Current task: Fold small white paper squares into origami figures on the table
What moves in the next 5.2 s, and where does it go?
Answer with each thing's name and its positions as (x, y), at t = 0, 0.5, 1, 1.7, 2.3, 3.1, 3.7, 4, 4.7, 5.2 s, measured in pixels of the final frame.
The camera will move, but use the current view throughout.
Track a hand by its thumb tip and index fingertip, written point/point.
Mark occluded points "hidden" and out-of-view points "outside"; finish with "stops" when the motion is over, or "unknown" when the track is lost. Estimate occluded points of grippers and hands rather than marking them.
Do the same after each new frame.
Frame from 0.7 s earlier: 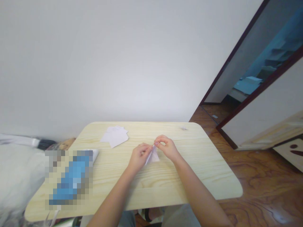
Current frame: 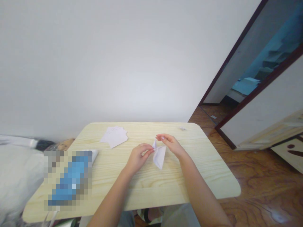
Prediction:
folded white origami paper: (159, 154) (153, 152) (154, 152) (152, 154) (153, 153) (148, 147) (148, 144) (149, 142) (151, 149) (152, 152)
left hand: (153, 151)/(154, 151) (149, 147)/(149, 144) (149, 147)/(150, 147) (150, 149)/(151, 148) (152, 150)/(152, 148) (144, 144)/(145, 145) (145, 144)/(142, 144) (148, 146)/(149, 143) (148, 147)/(150, 146) (150, 148)/(151, 148)
right hand: (160, 138)/(156, 137) (155, 147)/(153, 145) (157, 143)/(154, 144) (155, 147)/(153, 146) (156, 147)/(154, 148) (160, 142)/(157, 140) (150, 146)/(148, 147) (149, 147)/(147, 146) (150, 146)/(149, 143) (153, 145)/(152, 147)

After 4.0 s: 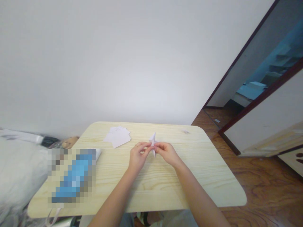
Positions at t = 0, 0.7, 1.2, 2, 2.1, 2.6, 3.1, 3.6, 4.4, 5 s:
folded white origami paper: (153, 144) (154, 151) (156, 154) (158, 150) (157, 148) (153, 145) (155, 147) stops
left hand: (152, 147)/(152, 145) (152, 149)/(153, 148) (153, 150)/(154, 150) (158, 156)/(160, 152) (158, 156)/(159, 152) (152, 149)/(152, 146) (153, 150)/(154, 149) stops
right hand: (153, 148)/(151, 148) (154, 148)/(152, 145) (157, 147)/(155, 148) (158, 144)/(159, 145) (158, 143)/(158, 142) (156, 150)/(156, 141) (158, 147)/(155, 143) (159, 146)/(157, 144) (155, 149)/(155, 146) (156, 149)/(157, 149)

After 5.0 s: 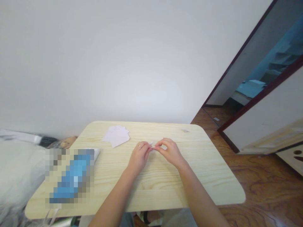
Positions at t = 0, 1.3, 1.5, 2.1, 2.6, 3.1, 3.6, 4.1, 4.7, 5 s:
folded white origami paper: (152, 147) (153, 149) (154, 149) (154, 151) (146, 144) (151, 144) (153, 143) (151, 146) (154, 150) (155, 151)
left hand: (152, 149)/(152, 148) (151, 148)/(152, 149) (152, 149)/(152, 149) (152, 148)/(153, 150) (143, 143)/(144, 144) (146, 143)/(144, 139) (150, 146)/(151, 141) (149, 146)/(151, 144) (150, 149)/(152, 148) (153, 150)/(154, 147)
right hand: (155, 148)/(156, 148) (156, 148)/(156, 147) (157, 147)/(156, 148) (156, 148)/(157, 149) (170, 136)/(169, 138) (153, 147)/(152, 148) (152, 145)/(150, 146) (152, 147)/(149, 146) (153, 147)/(153, 142) (156, 146)/(154, 145)

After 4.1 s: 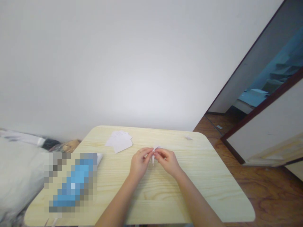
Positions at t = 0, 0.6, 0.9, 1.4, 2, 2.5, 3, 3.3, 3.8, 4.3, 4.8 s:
folded white origami paper: (154, 153) (158, 157) (159, 158) (158, 160) (158, 160) (157, 161) (158, 162) (159, 162) (164, 164) (158, 156) (158, 158)
left hand: (152, 153)/(154, 151) (154, 156)/(155, 155) (156, 157)/(157, 154) (156, 156)/(157, 156) (155, 155)/(156, 156) (156, 156)/(157, 156) (156, 157)/(157, 158) (154, 155)/(158, 152) (160, 163)/(162, 161) (154, 156)/(155, 154) (154, 156)/(155, 153)
right hand: (155, 154)/(153, 153) (157, 154)/(157, 150) (160, 153)/(158, 152) (160, 153)/(158, 153) (160, 151)/(158, 149) (159, 153)/(159, 155) (162, 150)/(159, 150) (163, 148)/(162, 150) (163, 149)/(160, 149) (162, 153)/(161, 154) (162, 155)/(160, 154)

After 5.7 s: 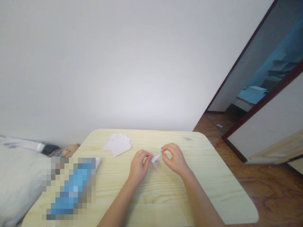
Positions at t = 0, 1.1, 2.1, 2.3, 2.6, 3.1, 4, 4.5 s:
folded white origami paper: (155, 158) (156, 158) (150, 155) (151, 155) (152, 152) (154, 154) stops
left hand: (151, 156)/(152, 157) (154, 158)/(155, 157) (145, 150)/(147, 151) (146, 151)/(147, 150) (149, 152)/(149, 151) (152, 156)/(150, 152) (153, 156)/(152, 153) (152, 154)/(151, 150)
right hand: (165, 153)/(163, 152) (161, 156)/(159, 155) (161, 156)/(157, 150) (155, 163)/(153, 153) (155, 155)/(155, 154) (156, 154)/(157, 153) (155, 154)/(156, 152) (154, 155)/(154, 151)

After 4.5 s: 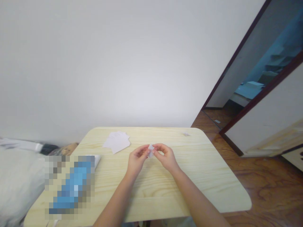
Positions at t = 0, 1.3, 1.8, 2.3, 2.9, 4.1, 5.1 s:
folded white origami paper: (151, 151) (155, 152) (151, 149) (152, 147) (152, 147) (151, 149) (156, 157)
left hand: (150, 150)/(150, 146) (154, 153)/(155, 154) (149, 150)/(150, 149) (151, 150)/(148, 149) (151, 151)/(147, 146) (150, 151)/(147, 149) (150, 158)/(155, 157)
right hand: (153, 151)/(152, 147) (158, 146)/(158, 147) (152, 152)/(153, 152) (154, 150)/(156, 145) (154, 149)/(155, 143) (152, 151)/(153, 149) (158, 155)/(157, 156)

